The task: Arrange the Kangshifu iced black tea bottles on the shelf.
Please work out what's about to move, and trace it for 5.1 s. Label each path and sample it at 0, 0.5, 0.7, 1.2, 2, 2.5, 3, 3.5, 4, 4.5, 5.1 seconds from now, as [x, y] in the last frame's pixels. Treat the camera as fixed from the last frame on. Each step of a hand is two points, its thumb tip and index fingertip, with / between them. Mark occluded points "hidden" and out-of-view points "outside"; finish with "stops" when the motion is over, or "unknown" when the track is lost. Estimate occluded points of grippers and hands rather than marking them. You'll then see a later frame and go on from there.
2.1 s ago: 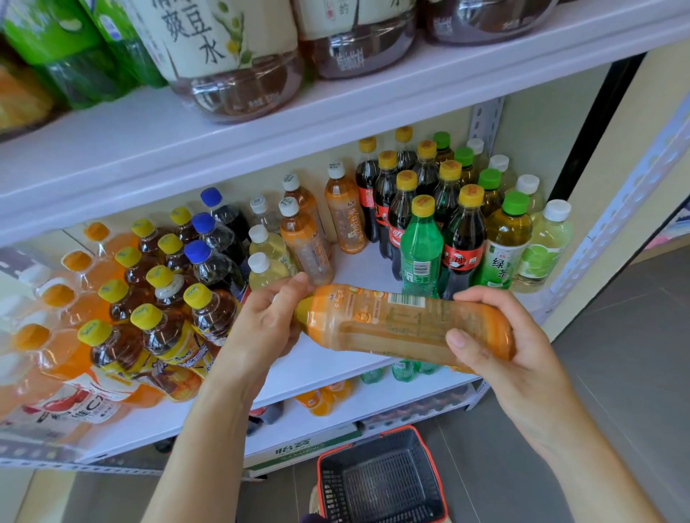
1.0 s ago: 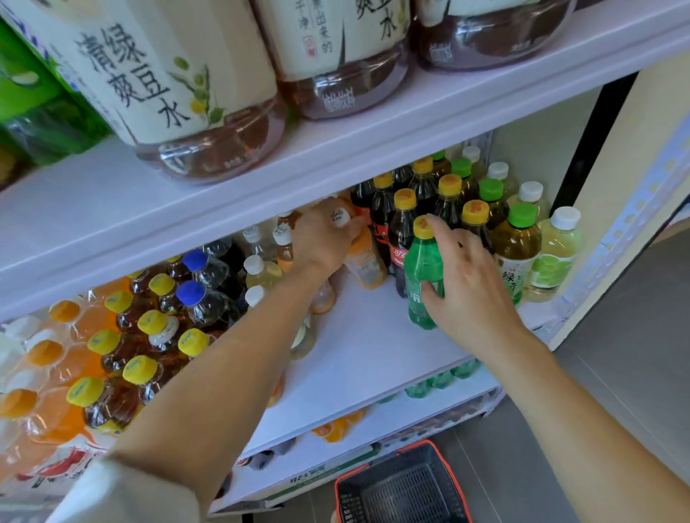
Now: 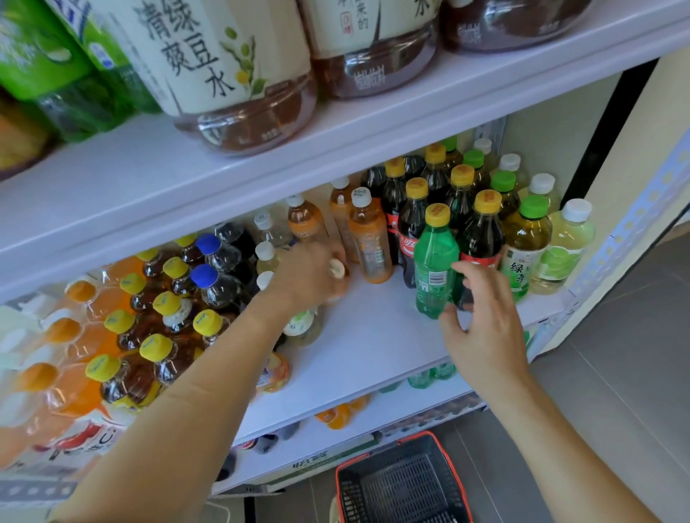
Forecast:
orange honey jasmine tea bottle with white cap: [336, 278] [410, 494] outside outside outside [398, 493] [388, 499] [387, 456] [394, 413] [405, 375] [373, 286]
left hand: [345, 279]/[340, 264] [304, 285]/[307, 313] [293, 307]/[308, 326] [299, 335]/[325, 344] [279, 342]/[295, 362] [271, 347]/[290, 335] [260, 336]/[278, 360] [251, 345]/[280, 352] [272, 325]/[291, 346] [305, 330]/[303, 358] [367, 243]/[354, 241]
right hand: [450, 306]/[454, 266] [460, 399]/[416, 383] [486, 430]/[437, 389] [509, 395]/[458, 422] [495, 437]/[462, 369] [515, 379]/[457, 412] [491, 449]/[450, 390] [508, 382]/[446, 416] [467, 454]/[465, 365] [462, 411]/[460, 335] [457, 285]/[453, 243]

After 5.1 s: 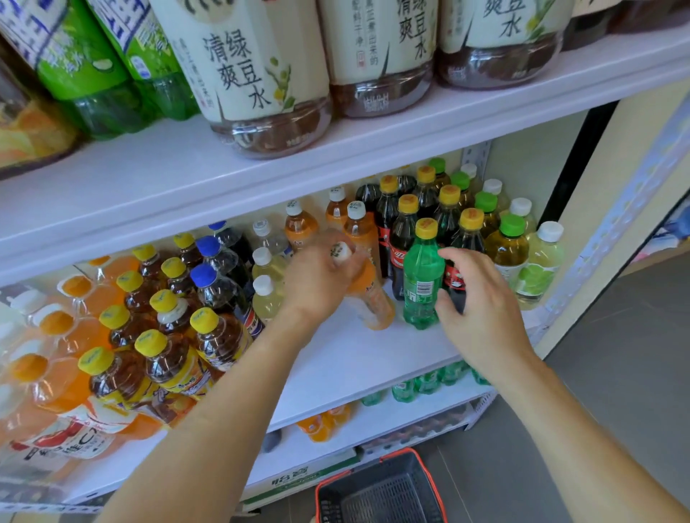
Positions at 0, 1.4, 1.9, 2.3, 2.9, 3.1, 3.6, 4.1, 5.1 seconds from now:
orange honey jasmine tea bottle with white cap: [365, 289] [377, 269] stops
orange honey jasmine tea bottle with white cap: [302, 229] [336, 291] [381, 366] [399, 386] [413, 377] [414, 373] [425, 387] [417, 387] [411, 360]
left hand: [362, 249]/[350, 247] [332, 241]/[315, 242] [275, 268]/[291, 296] [288, 295]/[294, 323] [294, 300]/[306, 329] [300, 308]/[305, 325] [311, 323]/[316, 350] [309, 329]/[314, 342] [318, 306]/[318, 334]
right hand: [442, 291]/[440, 252] [382, 327]/[395, 290] [447, 347]/[425, 389] [482, 374]/[456, 385] [485, 356]/[467, 346] [488, 366]/[472, 334] [478, 358]/[478, 342] [452, 433]/[455, 322] [456, 406]/[455, 342]

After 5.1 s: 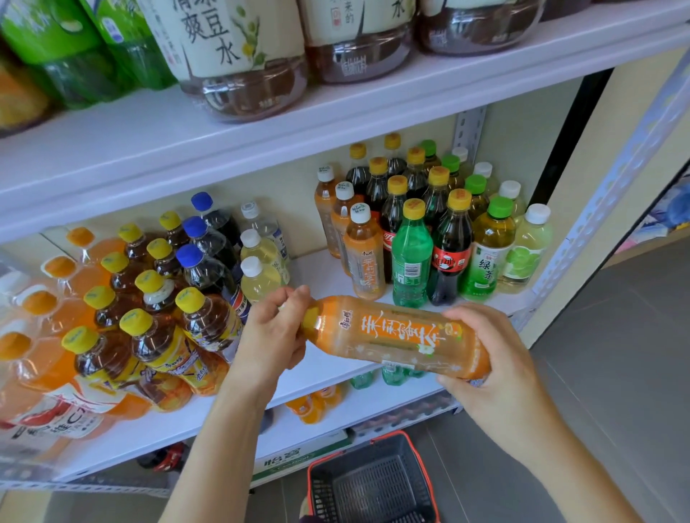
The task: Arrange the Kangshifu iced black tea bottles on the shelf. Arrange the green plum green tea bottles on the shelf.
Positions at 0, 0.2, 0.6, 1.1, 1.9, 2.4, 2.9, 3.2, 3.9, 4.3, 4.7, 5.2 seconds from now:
orange honey jasmine tea bottle with white cap: [392, 335] [379, 318] [382, 283] [374, 275] stops
pale green tea bottle with green fruit label: [260, 283] [260, 283] [260, 283] [288, 301] [342, 336] [376, 375] [367, 358] [376, 355] [358, 347] [366, 337] [346, 345] [342, 329]
left hand: [304, 285]/[304, 313] [332, 260]/[325, 281] [392, 243]/[371, 242] [283, 257]/[286, 229] [278, 232]/[279, 270] [297, 282]/[324, 278] [271, 284]/[291, 279] [268, 289]/[287, 303] [287, 314]/[315, 322] [278, 299]/[291, 320] [276, 287]/[280, 319] [285, 295]/[298, 266]
right hand: [438, 383]/[438, 320] [399, 362]/[410, 316] [396, 335]/[397, 308] [382, 331]/[385, 302] [392, 331]/[355, 335] [423, 349]/[383, 363] [472, 349]/[399, 377] [493, 318]/[408, 384] [401, 388]/[401, 310] [451, 312]/[411, 334] [408, 345]/[392, 332] [393, 325]/[364, 379]

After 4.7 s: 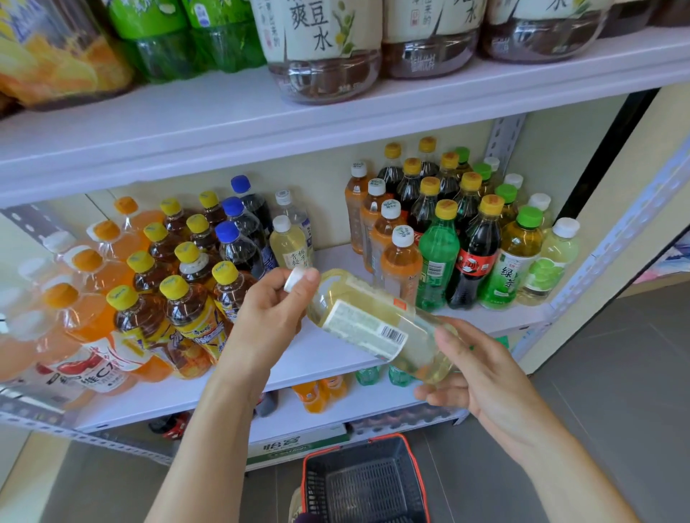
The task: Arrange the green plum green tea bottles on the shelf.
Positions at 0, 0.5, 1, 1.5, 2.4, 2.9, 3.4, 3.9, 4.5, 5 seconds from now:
pale green tea bottle with green fruit label: [375, 326] [371, 316] [345, 265] [334, 230] [332, 224] stops
pale green tea bottle with green fruit label: [290, 247] [290, 247] [290, 247] [290, 247] [332, 253] [409, 340] [485, 448] [440, 443] [427, 397] [415, 396]
left hand: [315, 265]/[312, 297] [324, 272]/[333, 250] [347, 221]/[328, 223] [334, 200]/[320, 197] [317, 253]/[307, 247] [303, 261]/[302, 292] [317, 297]/[331, 295] [299, 287]/[309, 320] [298, 283]/[307, 317] [294, 300]/[313, 296]
right hand: [435, 331]/[417, 321] [418, 315]/[384, 364] [406, 297]/[404, 280] [397, 273]/[401, 227] [405, 321]/[401, 289] [394, 388]/[398, 331] [475, 338]/[419, 389] [452, 416]/[427, 340] [442, 414]/[437, 326] [486, 351]/[428, 356]

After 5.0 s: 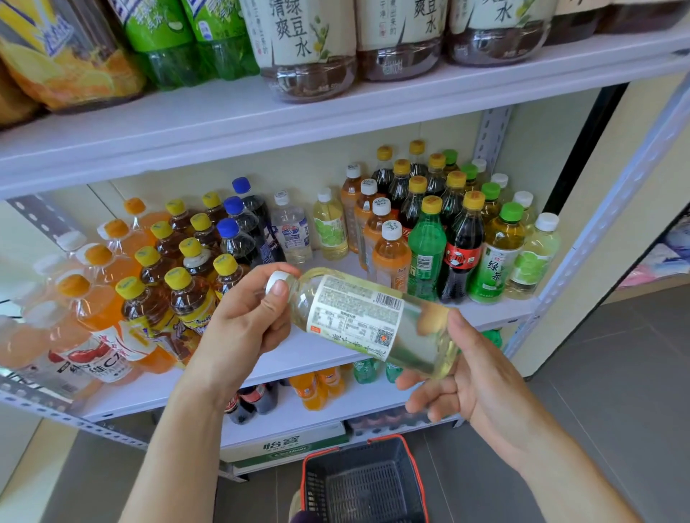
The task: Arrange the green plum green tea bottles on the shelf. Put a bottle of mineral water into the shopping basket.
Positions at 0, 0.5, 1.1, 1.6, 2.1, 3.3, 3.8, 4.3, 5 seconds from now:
pale green tea bottle with green fruit label: [368, 320] [356, 328] [363, 312] [360, 303] [353, 291] [341, 240] stops
clear water bottle with blue and white label: [292, 230] [292, 230] [292, 230] [292, 230] [292, 230] hidden [311, 256] [360, 339] [366, 367]
left hand: [285, 279]/[303, 278] [285, 271]/[291, 293] [286, 276]/[296, 286] [287, 273]/[297, 292] [294, 262]/[296, 271] [299, 211]/[297, 187] [310, 255]/[304, 244] [278, 239]/[291, 266] [295, 322]/[305, 337]
right hand: [452, 315]/[407, 329] [413, 353]/[400, 314] [428, 323]/[405, 299] [411, 327]/[420, 264] [399, 315]/[399, 297] [390, 272]/[395, 223] [405, 300]/[407, 260] [409, 318]/[365, 333] [412, 397]/[393, 338]

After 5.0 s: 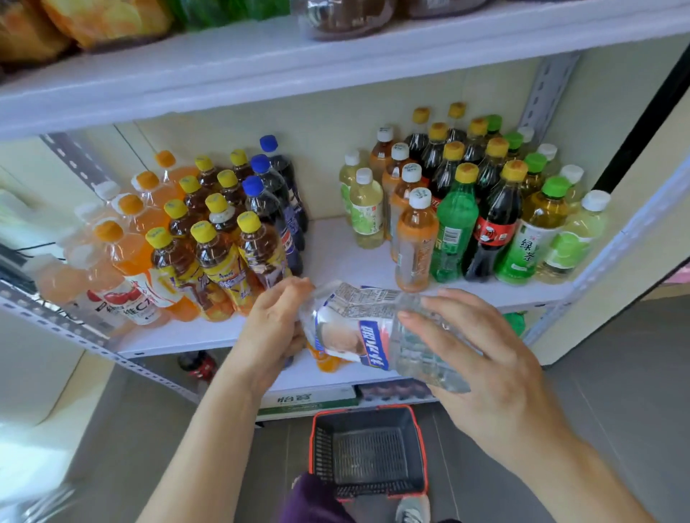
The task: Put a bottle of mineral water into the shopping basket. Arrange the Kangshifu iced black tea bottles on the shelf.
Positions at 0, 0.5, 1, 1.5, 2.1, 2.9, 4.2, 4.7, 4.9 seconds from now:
clear water bottle with blue and white label: [379, 334] [316, 409] [329, 470] [362, 455] stops
iced black tea bottle with yellow cap: [265, 257] [265, 257] hidden hidden hidden [270, 258] [328, 270] [353, 273] [347, 274]
left hand: [312, 285]/[321, 301] [260, 393]/[283, 397] [303, 487]/[305, 499] [354, 455]/[352, 458] [306, 474]/[316, 464] [248, 252]/[245, 209] [249, 194]/[257, 209] [261, 186]/[278, 213] [267, 190]/[274, 219]
right hand: [424, 368]/[409, 307] [340, 412]/[349, 358] [362, 454]/[359, 445] [397, 478]/[389, 473] [376, 475]/[364, 470] [297, 311]/[298, 271] [358, 321]/[371, 273] [428, 274]/[376, 310] [385, 305]/[389, 277]

